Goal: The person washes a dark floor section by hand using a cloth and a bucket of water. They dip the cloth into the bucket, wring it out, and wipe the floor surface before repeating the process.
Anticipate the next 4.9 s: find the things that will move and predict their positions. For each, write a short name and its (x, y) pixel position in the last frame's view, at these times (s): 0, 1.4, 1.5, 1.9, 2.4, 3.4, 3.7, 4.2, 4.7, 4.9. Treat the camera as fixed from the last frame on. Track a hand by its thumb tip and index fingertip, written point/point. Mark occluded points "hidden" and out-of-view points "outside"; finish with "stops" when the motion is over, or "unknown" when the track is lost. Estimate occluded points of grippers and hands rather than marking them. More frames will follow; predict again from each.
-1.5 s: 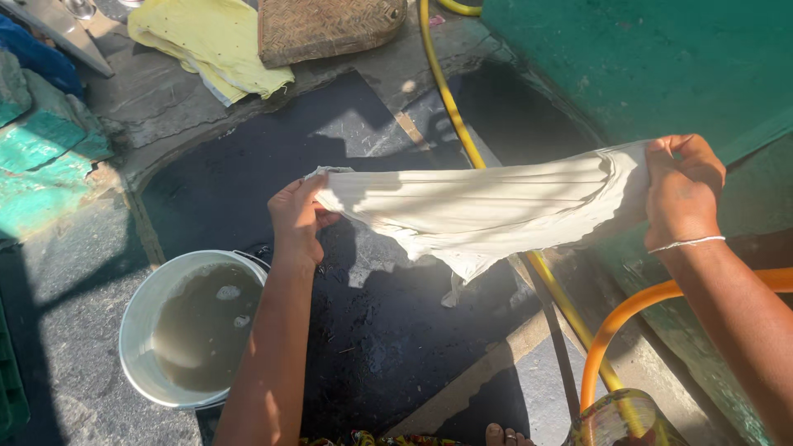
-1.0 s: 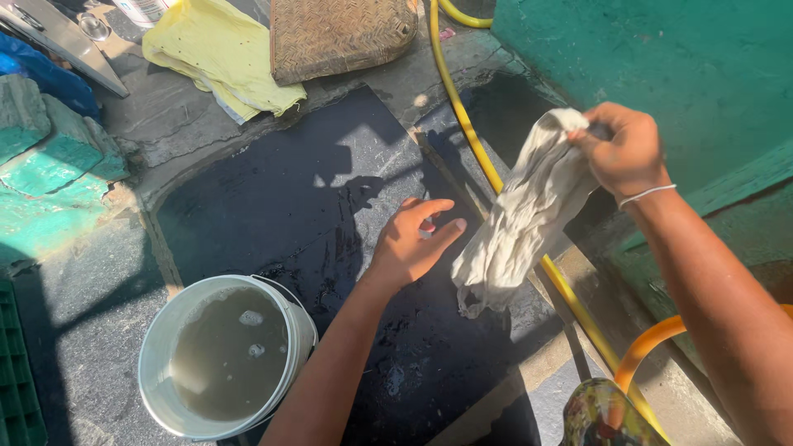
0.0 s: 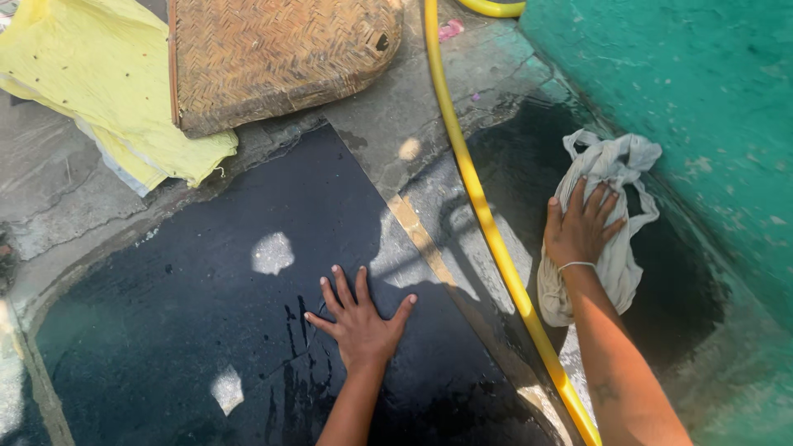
white cloth: (595, 217) (658, 274) (648, 288) (560, 268) (492, 184) (493, 182) (451, 209) (541, 315) (593, 406) (573, 401)
yellow hose: (488, 225) (488, 225) (488, 225) (488, 225) (488, 225) (575, 215) (584, 253) stops
left hand: (413, 299)/(360, 271) (394, 287)/(349, 264) (394, 284)/(349, 262) (392, 287)/(348, 265) (389, 296)/(349, 273) (392, 304)/(356, 278) (393, 300)/(353, 273) (402, 363)/(363, 316) outside/(366, 406) outside/(366, 404)
right hand: (553, 200)/(584, 177) (630, 298)/(655, 273) (605, 323)/(630, 293) (513, 283)/(520, 248) (472, 178)/(473, 162) (488, 197)/(496, 169) (442, 246)/(438, 216) (549, 375)/(546, 332) outside/(575, 432) outside/(536, 414)

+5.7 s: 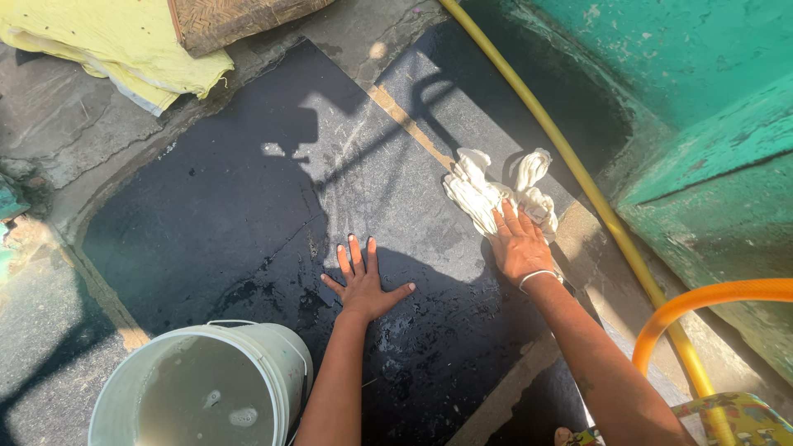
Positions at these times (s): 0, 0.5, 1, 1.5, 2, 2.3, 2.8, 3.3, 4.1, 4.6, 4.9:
white cloth: (501, 198) (565, 272) (499, 201) (519, 284) (467, 292) (480, 248) (451, 179) (363, 128) (374, 243) (450, 239) (444, 243)
white plastic bucket: (201, 390) (201, 390) (201, 390) (201, 390) (201, 390) (201, 390) (201, 390) (201, 390) (201, 390) (324, 353) (340, 359)
left hand: (415, 293)/(370, 241) (410, 287)/(367, 235) (409, 288)/(366, 233) (407, 286)/(366, 237) (389, 289)/(367, 259) (410, 326)/(369, 276) (430, 348)/(383, 290) (434, 343)/(385, 293) (461, 399)/(450, 375) (339, 434)/outside outside
right hand: (491, 239)/(496, 210) (573, 271)/(576, 266) (505, 225)/(492, 196) (507, 312)/(513, 280) (525, 258)/(529, 231) (490, 248)/(523, 220) (426, 173)/(454, 146) (341, 134)/(351, 102) (389, 255)/(369, 233) (448, 280)/(435, 238) (462, 289)/(430, 250)

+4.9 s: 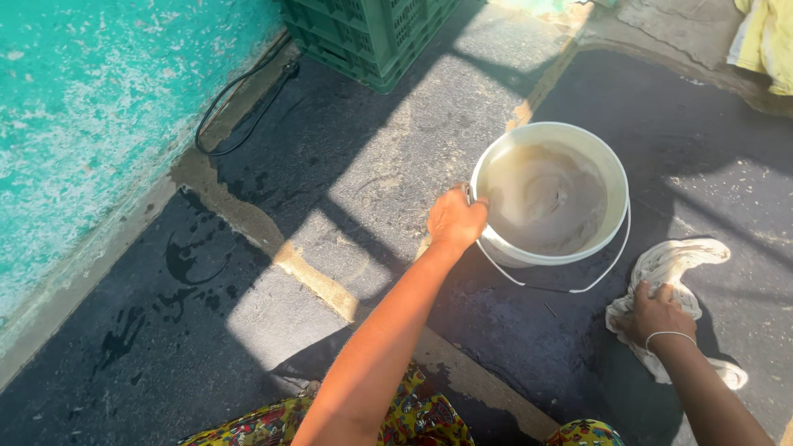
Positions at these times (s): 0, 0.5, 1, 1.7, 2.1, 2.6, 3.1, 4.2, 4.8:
white cloth: (663, 291) (653, 301) (645, 298) (669, 281) (694, 260) (567, 156) (458, 170) (547, 273) (618, 271)
white plastic bucket: (549, 196) (398, 213) (278, 191) (271, 182) stops
left hand: (484, 200)/(466, 192) (331, 213)/(330, 202) (220, 213)/(222, 211) (395, 214)/(390, 181) (431, 268)/(409, 204) (437, 267)/(414, 203) (432, 269)/(411, 204) (425, 262)/(402, 206) (424, 225)/(405, 206)
right hand: (612, 321)/(644, 280) (610, 325)/(644, 294) (597, 319)/(635, 283) (619, 280)/(649, 260) (657, 247)/(685, 232) (524, 145)/(549, 127) (460, 204)/(458, 178) (498, 260)/(534, 250) (664, 266)/(671, 259)

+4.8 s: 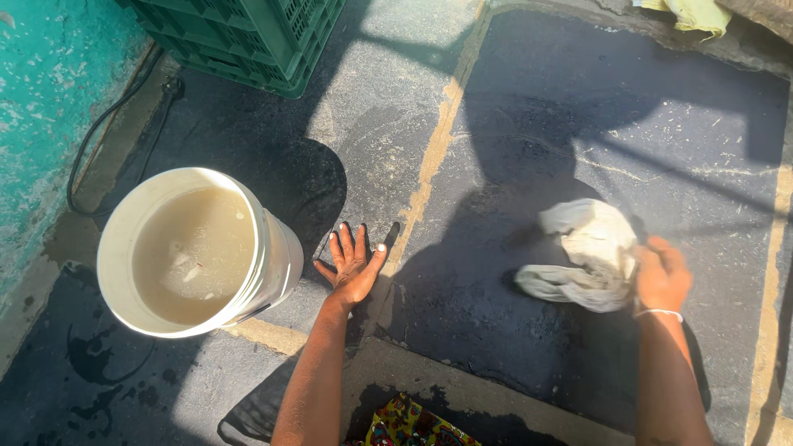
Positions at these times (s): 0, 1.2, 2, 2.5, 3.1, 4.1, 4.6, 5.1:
white cloth: (587, 254) (483, 253) (687, 424) (676, 418) (391, 338) outside (379, 320) (422, 347)
left hand: (385, 250)/(360, 230) (385, 258)/(358, 234) (380, 243)/(363, 221) (382, 235)/(362, 215) (377, 264)/(367, 231) outside/(396, 418) outside outside
right hand: (631, 244)/(635, 233) (487, 272)/(492, 239) (630, 398)/(677, 413) (623, 397)/(658, 393) (342, 384)/(361, 353) outside (362, 423)/(342, 369) (420, 426)/(395, 400)

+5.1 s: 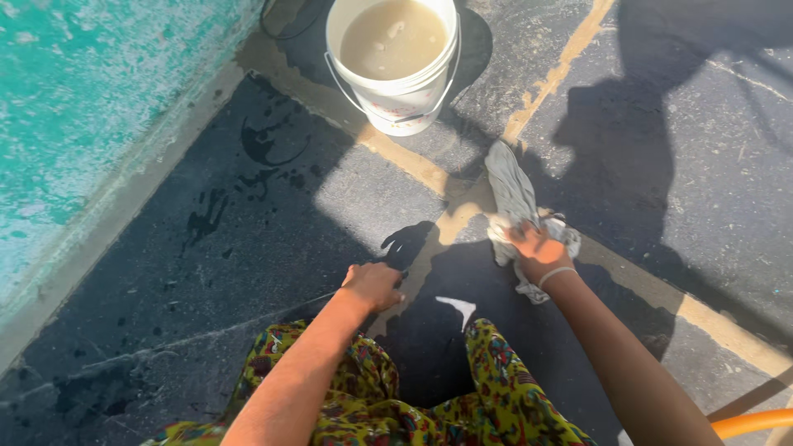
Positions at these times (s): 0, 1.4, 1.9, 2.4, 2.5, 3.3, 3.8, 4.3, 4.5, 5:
white cloth: (520, 221) (400, 41) outside (330, 62) (314, 77) (294, 220) (294, 220) (294, 220) (294, 220) (284, 219)
white plastic bucket: (393, 56) (393, 56) (393, 56) (393, 56) (393, 56) (427, 58) (509, 174) (565, 267) (535, 271) (535, 271)
left hand: (405, 302)/(400, 283) (330, 332)/(316, 260) (327, 335)/(313, 261) (325, 344)/(307, 270) (329, 341)/(304, 271) (338, 328)/(297, 277) (339, 328)/(300, 275) (311, 322)/(290, 287) (268, 299)/(251, 278) (244, 284)/(226, 271)
right hand: (528, 254)/(506, 231) (394, 55)/(375, 32) outside unknown

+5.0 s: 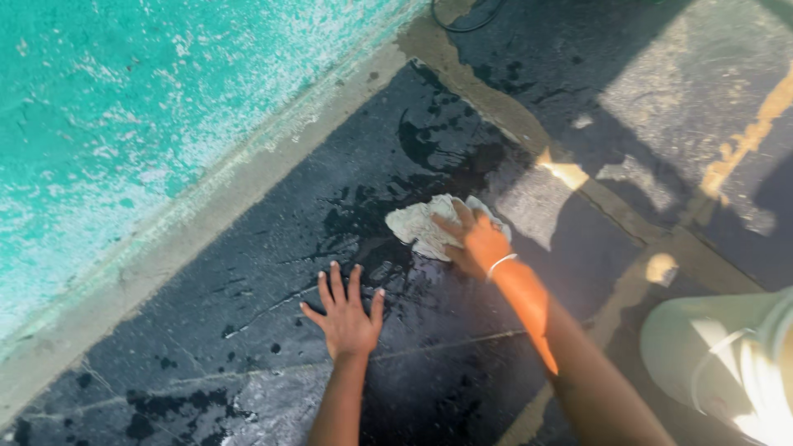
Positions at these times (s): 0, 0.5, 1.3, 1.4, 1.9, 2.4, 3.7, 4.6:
white cloth: (444, 225) (438, 227) (416, 202) (409, 200) (697, 192) (517, 210) (340, 175) (297, 171)
right hand: (448, 249)/(433, 214) (445, 232)/(439, 222) (384, 242)/(379, 204) (385, 236)/(378, 204) (688, 206)/(718, 203) (474, 229)/(489, 202) (351, 200)/(340, 161) (289, 201)/(277, 159)

